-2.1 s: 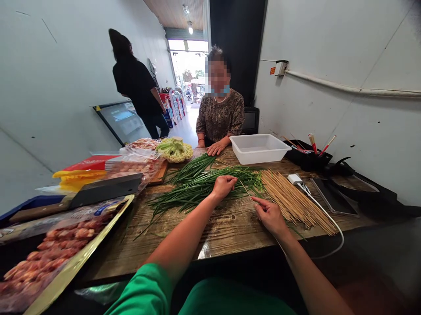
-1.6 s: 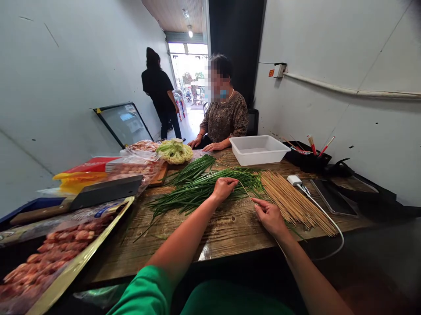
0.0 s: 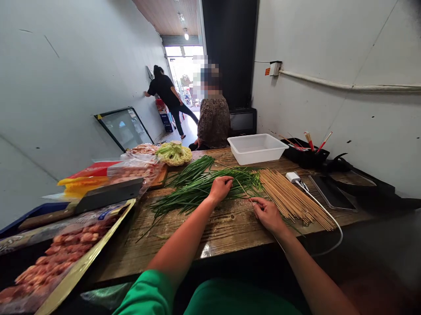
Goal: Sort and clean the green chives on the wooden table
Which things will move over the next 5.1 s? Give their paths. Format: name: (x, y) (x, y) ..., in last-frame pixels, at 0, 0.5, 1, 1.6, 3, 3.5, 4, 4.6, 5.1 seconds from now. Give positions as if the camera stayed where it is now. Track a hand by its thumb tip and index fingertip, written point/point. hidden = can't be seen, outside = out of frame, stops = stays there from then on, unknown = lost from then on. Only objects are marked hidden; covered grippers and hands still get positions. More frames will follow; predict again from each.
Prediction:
left hand: (231, 181)/(234, 180) (235, 181)/(236, 190) (235, 181)/(237, 190) (248, 195)/(250, 198) (227, 177)/(227, 178) (235, 180)/(237, 180) (235, 180)/(238, 180) (235, 181)/(238, 180) (244, 190)/(247, 191)

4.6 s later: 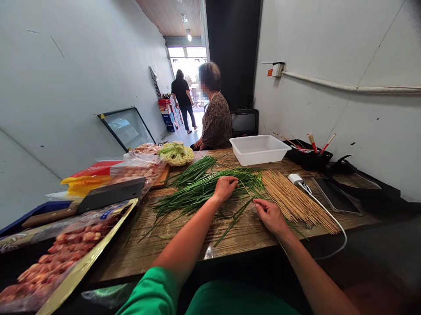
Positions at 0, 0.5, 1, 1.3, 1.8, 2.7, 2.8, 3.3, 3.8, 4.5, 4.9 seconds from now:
left hand: (237, 182)/(240, 181) (247, 191)/(249, 193) (236, 185)/(237, 185) (236, 181)/(239, 179) (238, 181)/(240, 180) (239, 182)/(241, 181) (239, 182)/(241, 181) (238, 182)/(241, 180) (250, 196)/(253, 194) (222, 187)/(221, 187) (229, 183)/(231, 183)

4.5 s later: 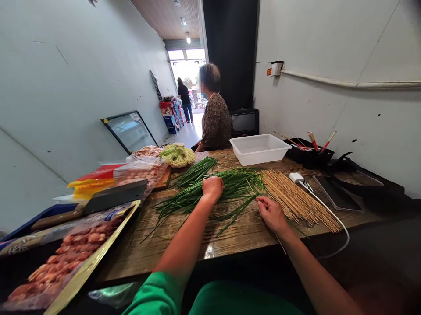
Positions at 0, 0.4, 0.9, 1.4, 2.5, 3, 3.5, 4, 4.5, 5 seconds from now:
left hand: (223, 188)/(222, 187) (230, 183)/(232, 184) (235, 184)/(237, 185) (235, 184)/(237, 185) (235, 183)/(238, 185) (235, 184)/(238, 186) (249, 195)/(254, 195) (224, 184)/(224, 182) (229, 184)/(232, 185) (238, 189)/(239, 185)

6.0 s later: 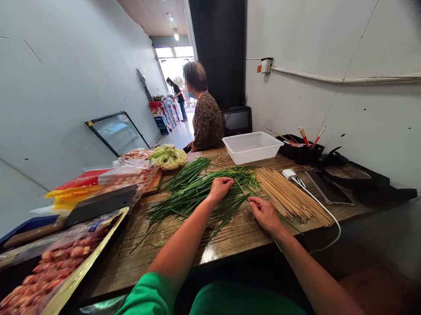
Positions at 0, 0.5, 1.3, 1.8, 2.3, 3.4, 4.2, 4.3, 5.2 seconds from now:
bamboo skewer: (255, 208) (254, 208) (255, 208) (258, 208) (274, 196) (254, 208) stops
small bunch of green chives: (230, 211) (229, 211) (229, 211) (230, 210) (241, 188) (227, 213) stops
left hand: (233, 181)/(235, 181) (233, 182)/(235, 181) (233, 182)/(237, 181) (241, 197)/(248, 192) (222, 184)/(227, 179) (228, 180)/(231, 181) (231, 180)/(233, 181) stops
right hand: (250, 202)/(245, 200) (250, 203)/(245, 200) (251, 203)/(245, 200) (253, 199)/(248, 196) (275, 191)/(270, 185) (249, 203)/(244, 200) stops

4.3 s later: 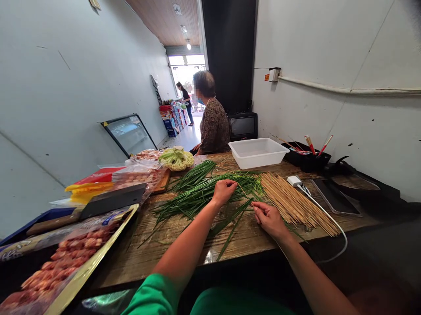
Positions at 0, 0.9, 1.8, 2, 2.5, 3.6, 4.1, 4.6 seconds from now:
left hand: (236, 184)/(238, 186) (237, 184)/(240, 185) (226, 190)/(228, 189) (230, 186)/(232, 187) (236, 185)/(237, 185) (235, 185)/(238, 184) (235, 186)/(238, 184) (244, 195)/(248, 193)

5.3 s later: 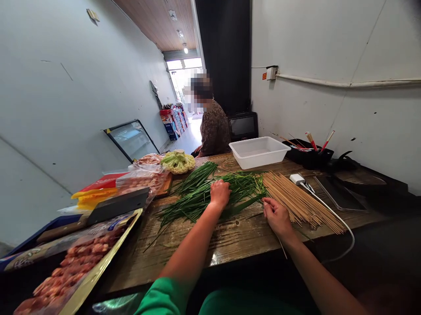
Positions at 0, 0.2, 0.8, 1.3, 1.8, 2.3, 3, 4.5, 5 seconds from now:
left hand: (231, 191)/(230, 188) (237, 194)/(235, 194) (237, 190)/(240, 189) (238, 185)/(239, 186) (236, 185)/(239, 186) (238, 184)/(240, 182) (236, 182)/(239, 184) (246, 193)/(248, 194) (243, 194)/(242, 195)
right hand: (264, 202)/(260, 201) (262, 203)/(258, 202) (260, 205)/(256, 203) (258, 207)/(254, 206) (257, 208)/(253, 206) (258, 208)/(254, 206) (258, 208)/(253, 206) (261, 205)/(256, 202) (260, 206)/(256, 204)

